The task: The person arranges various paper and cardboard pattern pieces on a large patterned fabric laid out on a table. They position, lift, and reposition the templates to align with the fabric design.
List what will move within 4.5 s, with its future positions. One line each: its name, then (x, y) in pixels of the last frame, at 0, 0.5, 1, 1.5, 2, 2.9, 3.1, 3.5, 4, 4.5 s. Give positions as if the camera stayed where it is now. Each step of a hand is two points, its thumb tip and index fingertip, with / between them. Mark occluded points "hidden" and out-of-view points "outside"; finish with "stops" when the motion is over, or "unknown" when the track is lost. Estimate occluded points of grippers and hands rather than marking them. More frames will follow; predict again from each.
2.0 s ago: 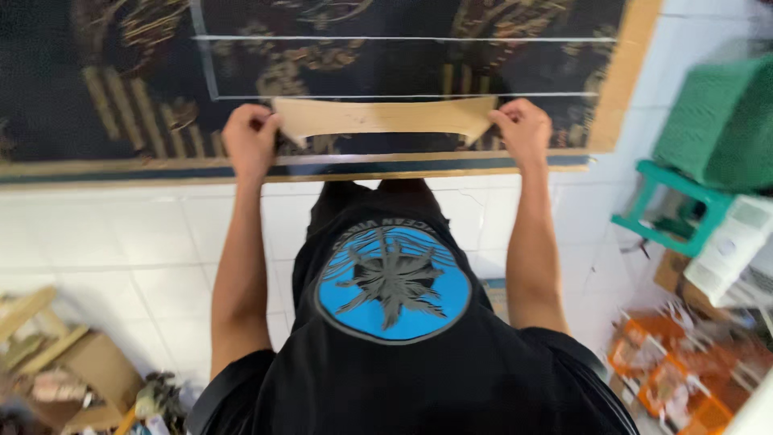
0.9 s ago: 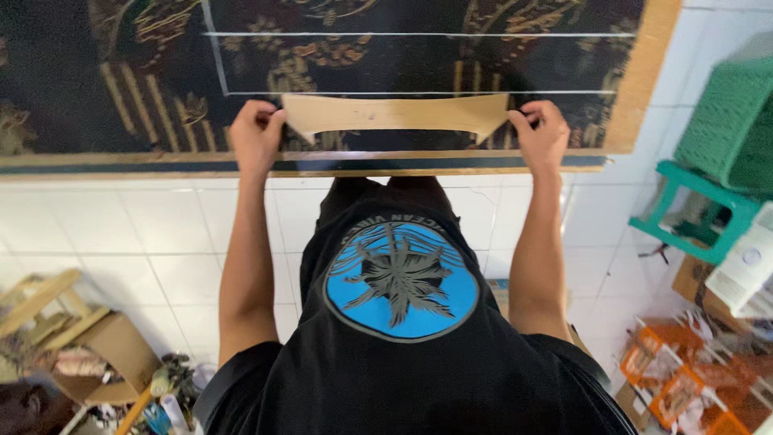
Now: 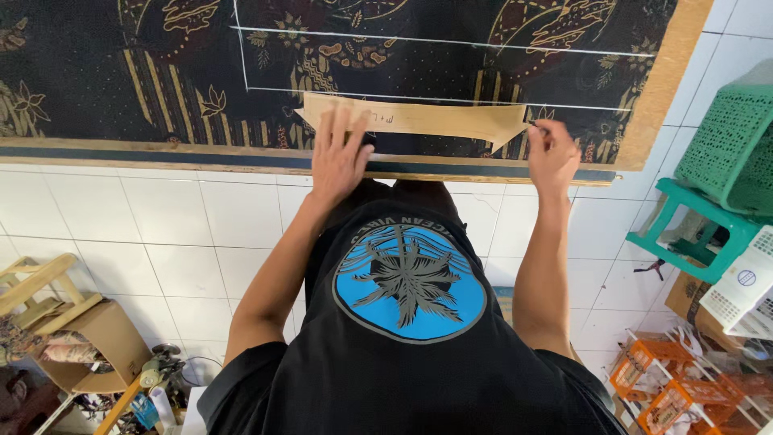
white tailor's chalk: hidden hidden (564, 147) (483, 126) (445, 117) (468, 132) (466, 131) (527, 131) (551, 132) hidden
left hand: (369, 148)/(363, 117) (356, 144)/(346, 111) (363, 143)/(357, 114) (386, 154)/(382, 123) (389, 159)/(387, 127) (387, 156)/(382, 124) (387, 155)/(381, 124) (354, 138)/(344, 125) (305, 113)/(294, 115) (316, 116)/(309, 115)
right hand: (530, 130)/(535, 126) (503, 139)/(508, 123) (553, 142)/(561, 133) (482, 126)/(482, 120) (444, 118)/(445, 114) (463, 133)/(465, 121) (462, 131)/(462, 123) (519, 130)/(519, 119) (535, 129)/(546, 123) (534, 127)/(546, 123)

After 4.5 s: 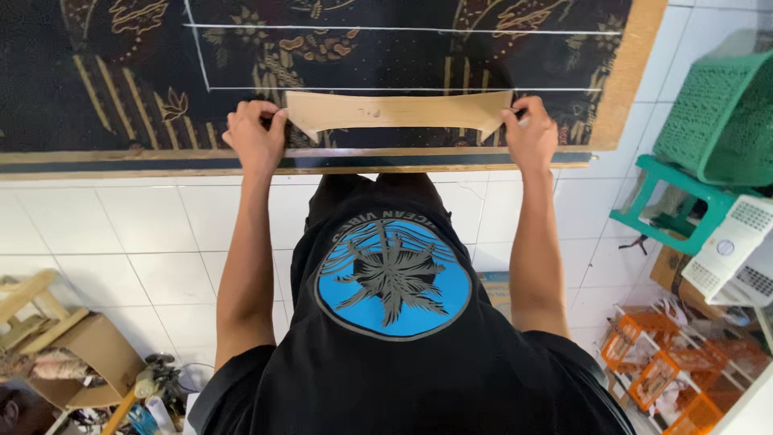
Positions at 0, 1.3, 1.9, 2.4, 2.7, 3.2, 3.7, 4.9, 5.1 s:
left hand: (284, 113)/(275, 113) (351, 144)/(340, 115) (334, 133)/(326, 107) (335, 133)/(328, 106) (366, 130)/(360, 105) (375, 137)/(374, 111) (370, 136)/(368, 109) (371, 144)/(365, 112) (370, 146)/(363, 115)
right hand: (506, 112)/(517, 108) (500, 119)/(502, 105) (500, 124)/(505, 107) (503, 119)/(508, 102) (502, 116)/(510, 101) (508, 108)/(516, 111) (509, 104)/(520, 94) (493, 116)/(502, 99) (396, 107)/(398, 102)

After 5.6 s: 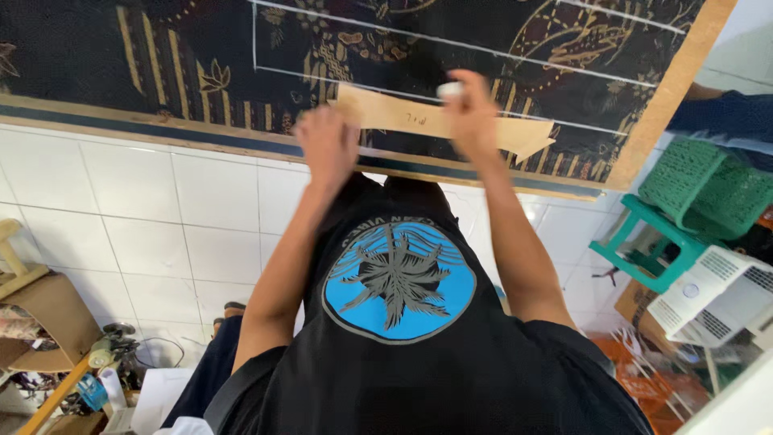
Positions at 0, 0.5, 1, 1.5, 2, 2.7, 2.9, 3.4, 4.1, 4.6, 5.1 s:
white tailor's chalk: (449, 91) hidden hidden hidden hidden (442, 112) (371, 92) (389, 95) (414, 99) (342, 84) hidden
left hand: (359, 126)/(351, 112) (357, 110)/(342, 98) (355, 112)/(340, 102) (355, 113)/(340, 105) (366, 117)/(356, 98) (418, 156)/(422, 123) (417, 159)/(415, 128) (416, 158)/(413, 127) (427, 157)/(426, 129) (425, 165)/(426, 135) (426, 165)/(427, 137)
right hand: (451, 98)/(454, 80) (535, 141)/(558, 134) (532, 142)/(557, 140) (533, 143)/(557, 142) (578, 138)/(594, 142) (448, 116)/(449, 111) (376, 97)/(377, 91) (351, 88)/(351, 80) (421, 106)/(419, 98) (350, 88)/(353, 84) (387, 97)/(390, 91)

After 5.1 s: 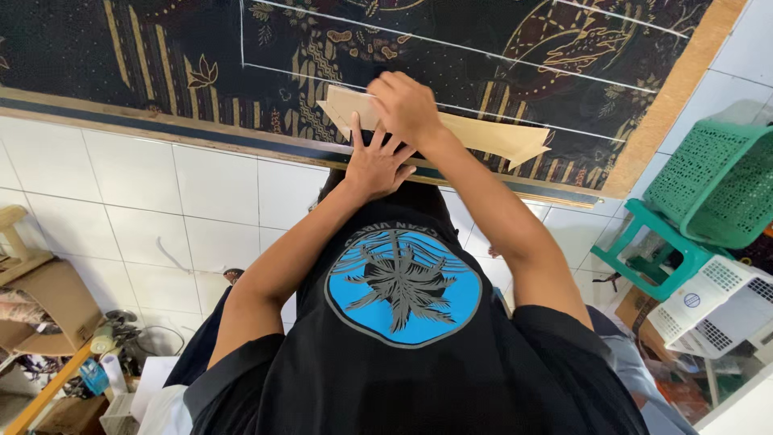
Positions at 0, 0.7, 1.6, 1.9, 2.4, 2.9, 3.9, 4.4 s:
white tailor's chalk: hidden hidden hidden hidden (567, 135) (570, 143) (581, 161) (564, 155)
left hand: (414, 171)/(415, 142) (414, 170)/(418, 140) (482, 178)/(501, 151) (490, 170)/(504, 150) (519, 161)/(540, 149) (525, 161)/(541, 149) (525, 163)/(558, 148) (526, 161)/(558, 147)
right hand: (372, 102)/(375, 95) (407, 111)/(412, 109) (518, 128)/(521, 129) (590, 139)/(588, 138) (562, 135)/(576, 124) (567, 148)/(575, 135) (578, 162)/(583, 160) (559, 151)/(574, 146)

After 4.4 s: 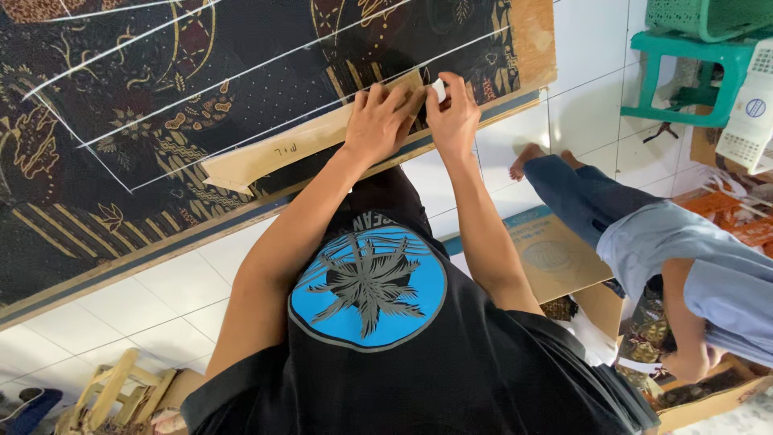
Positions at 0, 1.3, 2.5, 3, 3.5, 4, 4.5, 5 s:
white tailor's chalk: (438, 91) hidden hidden hidden hidden (222, 201) (232, 197) (241, 193)
left hand: (408, 119)/(423, 89) (383, 125)/(401, 103) (270, 168)/(283, 152) (273, 167)/(285, 153) (218, 196)/(223, 177) (219, 201)/(217, 182) stops
right hand: (432, 89)/(442, 76) (409, 133)/(410, 129) (337, 151)/(318, 148) (418, 118)/(405, 116) (298, 174)/(283, 171) (241, 199)/(223, 196) (316, 159)/(311, 160) (240, 195)/(239, 182)

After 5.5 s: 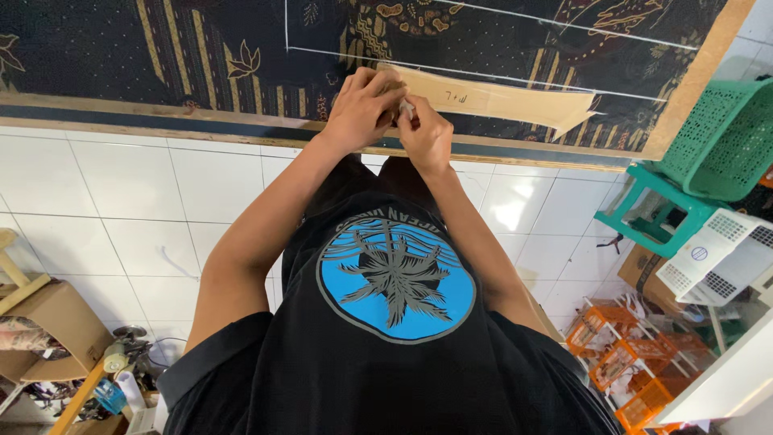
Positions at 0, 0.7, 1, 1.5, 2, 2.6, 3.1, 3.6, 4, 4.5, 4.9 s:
white tailor's chalk: (407, 109) (409, 140) (405, 132) (400, 119) (403, 110) (407, 97) (378, 74) (378, 67) (367, 74) (354, 83) (423, 103)
left hand: (389, 116)/(404, 92) (384, 107)/(404, 95) (384, 86)/(399, 93) (383, 85)/(399, 94) (395, 94)/(389, 78) (388, 98)/(386, 85) (389, 144)/(388, 110) (386, 145)/(389, 111) (387, 145)/(393, 108) (388, 144)/(389, 116) (397, 135)/(396, 107)
right hand: (404, 110)/(408, 97) (406, 144)/(410, 135) (395, 117)/(396, 111) (401, 128)/(401, 127) (389, 115)/(391, 109) (406, 102)/(412, 100) (379, 73)/(384, 42) (376, 64)/(380, 42) (381, 74)/(379, 64) (369, 88)/(361, 81) (423, 110)/(427, 87)

